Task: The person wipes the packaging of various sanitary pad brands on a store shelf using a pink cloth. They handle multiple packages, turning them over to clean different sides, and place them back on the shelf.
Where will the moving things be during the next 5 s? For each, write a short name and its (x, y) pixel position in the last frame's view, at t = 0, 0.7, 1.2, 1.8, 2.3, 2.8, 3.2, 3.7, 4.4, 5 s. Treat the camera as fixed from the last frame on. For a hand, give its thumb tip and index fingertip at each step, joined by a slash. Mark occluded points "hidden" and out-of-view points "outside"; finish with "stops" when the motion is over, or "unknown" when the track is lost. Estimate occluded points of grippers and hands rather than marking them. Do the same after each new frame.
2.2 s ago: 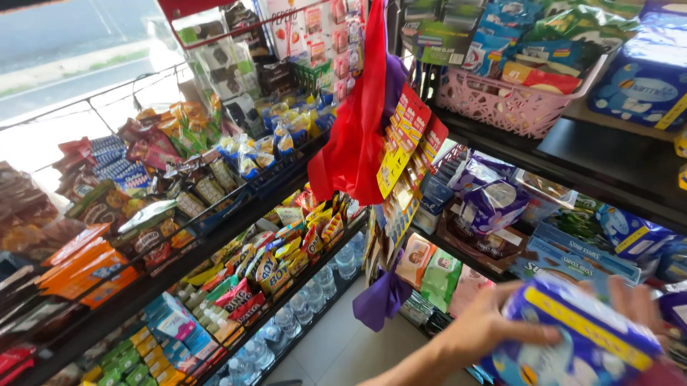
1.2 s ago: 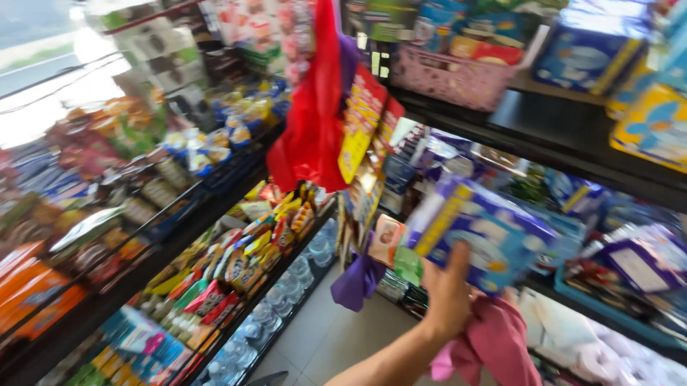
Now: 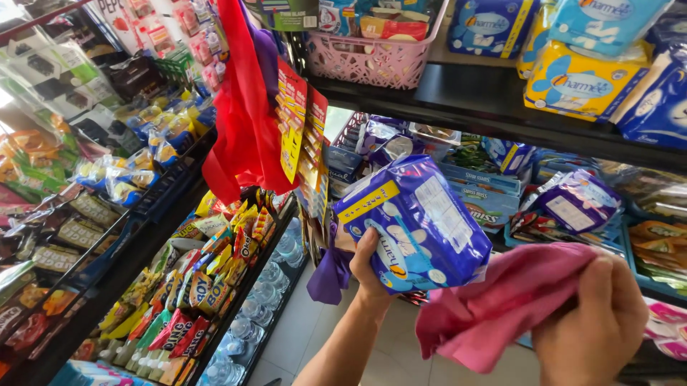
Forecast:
pink cloth: (499, 300) (453, 319) (450, 319) (497, 308) (459, 352) (475, 319) (457, 312) (466, 309) (443, 315) (455, 325)
blue Charmee pad pack with yellow stripe: (413, 227) (414, 226) (424, 234) (433, 280) (460, 282) (466, 235) (447, 229) (444, 217) (429, 216) (431, 233)
left hand: (370, 232)/(395, 212) (380, 226)/(405, 206) (409, 247)/(390, 193) (408, 281)/(424, 204) (443, 302)/(442, 204) (464, 275)/(410, 201) (455, 249)/(409, 188) (464, 250)/(405, 189) (417, 203)/(388, 187) (403, 231)/(434, 217)
right hand: (556, 266)/(542, 263) (467, 284)/(477, 273) (478, 297)/(476, 282) (500, 275)/(491, 253) (516, 279)/(495, 262) (529, 259)/(512, 240) (500, 260)/(497, 234) (477, 240)/(485, 223) (445, 285)/(440, 256) (482, 266)/(491, 238)

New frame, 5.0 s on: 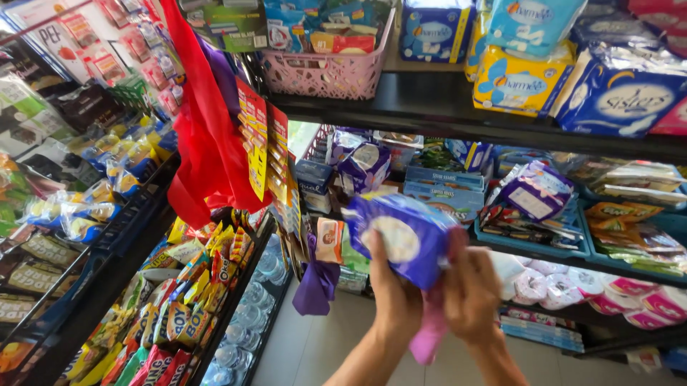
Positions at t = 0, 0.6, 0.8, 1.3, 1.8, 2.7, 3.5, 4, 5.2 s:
pink cloth: (432, 322) (448, 305) (445, 292) (453, 316) (440, 281) (390, 227) (428, 108) (413, 131) (508, 301)
blue Charmee pad pack with yellow stripe: (400, 236) (424, 207) (420, 213) (441, 224) (582, 206) (444, 205) (439, 71) (445, 31) (447, 49)
left hand: (373, 236)/(402, 220) (402, 227)/(434, 231) (404, 234)/(407, 226) (406, 236)/(451, 242) (432, 284)/(449, 287) (386, 226)/(361, 191) (435, 119)/(398, 66) (438, 82)/(410, 34) (502, 271)/(495, 263)
right hand: (450, 262)/(455, 234) (473, 238)/(477, 211) (481, 238)/(483, 213) (471, 254)/(501, 206) (631, 255)/(609, 197) (438, 229)/(474, 190) (450, 76)/(471, 29) (471, 42)/(470, 22) (529, 287)/(513, 278)

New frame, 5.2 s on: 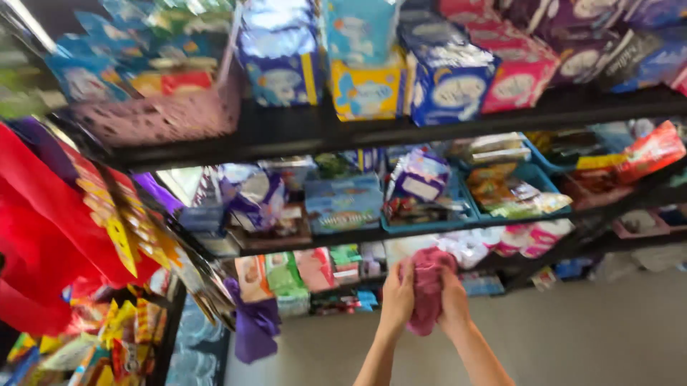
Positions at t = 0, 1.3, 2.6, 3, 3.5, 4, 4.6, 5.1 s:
pink cloth: (427, 284) (458, 173) (399, 323) (362, 292) (311, 316) (372, 250) (317, 267) (322, 277)
purple Charmee pad pack: (419, 177) (427, 150) outside (266, 361) (209, 339) (270, 296) (244, 328) (229, 338)
left hand: (413, 259)/(406, 252) (431, 158)/(402, 161) (347, 328)/(325, 294) (306, 312)/(283, 280) (289, 300)/(266, 271) (299, 291)/(273, 249) (325, 300)/(286, 254) (312, 324)/(285, 267)
right hand: (441, 263)/(427, 259) (469, 156)/(465, 157) (392, 340)/(397, 296) (353, 303)/(359, 265) (310, 308)/(316, 272) (368, 246)/(371, 231) (311, 266)/(303, 240) (310, 282)/(301, 254)

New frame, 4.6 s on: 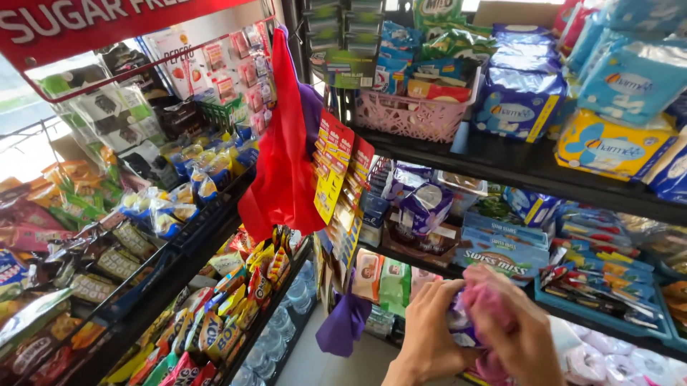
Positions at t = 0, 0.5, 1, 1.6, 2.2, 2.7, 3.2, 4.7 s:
pink cloth: (488, 306) (492, 317) (490, 320) (484, 365) (531, 335) (509, 333) (508, 361) (518, 376)
purple Charmee pad pack: (462, 320) (459, 322) (472, 371) (449, 326) (467, 352) (448, 328) (462, 333) (461, 329)
left hand: (479, 339)/(464, 280) (469, 354)/(468, 290) outside/(479, 326) (445, 309)/(442, 283) (453, 322)/(461, 306) (444, 312)/(456, 298) (467, 345)/(450, 306) (426, 294)/(474, 289)
right hand: (484, 302)/(482, 275) (478, 315)/(476, 286) (483, 333)/(474, 301) (475, 363)/(486, 329) (518, 331)/(514, 293) (495, 336)/(488, 307) (527, 354)/(501, 320) (533, 357)/(532, 316)

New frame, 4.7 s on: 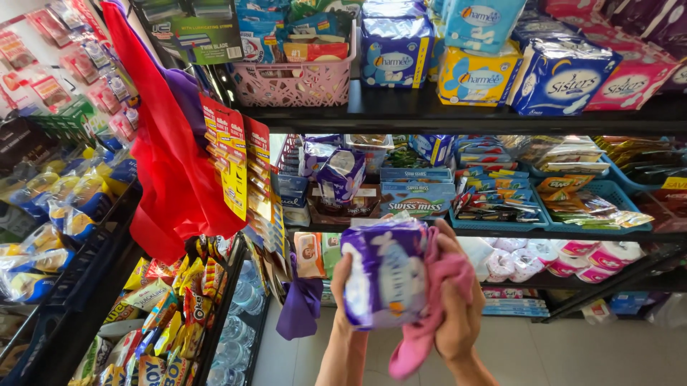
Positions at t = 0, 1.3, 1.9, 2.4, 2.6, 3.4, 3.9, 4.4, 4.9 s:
pink cloth: (438, 295) (370, 348) (410, 244) (415, 175) (355, 144) (385, 84) (411, 85) (422, 88) (423, 98)
purple Charmee pad pack: (386, 273) (393, 285) (456, 177) (438, 115) (435, 89) outside outside outside outside
left hand: (349, 253)/(390, 234) (368, 256)/(394, 257) (377, 205)/(392, 195) (428, 138)/(404, 102) (424, 103)/(394, 61) outside outside outside outside
right hand: (445, 275)/(438, 241) (432, 271)/(408, 242) (473, 191)/(491, 155) (467, 133)/(477, 67) (441, 96)/(439, 45) outside outside outside outside

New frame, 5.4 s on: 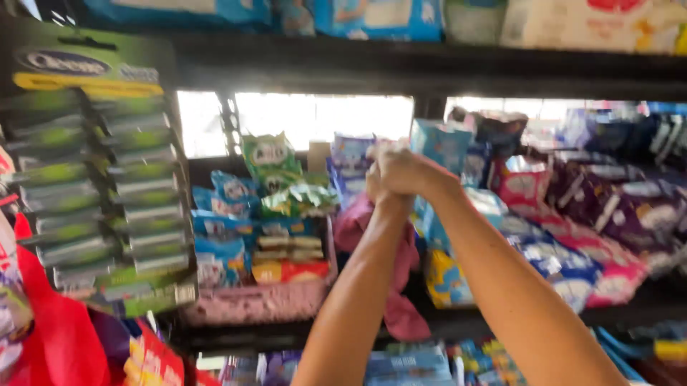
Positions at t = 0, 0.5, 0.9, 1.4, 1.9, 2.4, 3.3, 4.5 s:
pink cloth: (386, 257) outside outside outside outside outside outside outside
purple Charmee pad pack: (311, 383) (311, 383) (311, 383) (311, 383) outside outside outside outside
left hand: (399, 159)/(386, 156) (555, 382)/(563, 378) outside outside outside outside outside outside
right hand: (382, 161)/(375, 151) outside outside outside outside outside outside outside

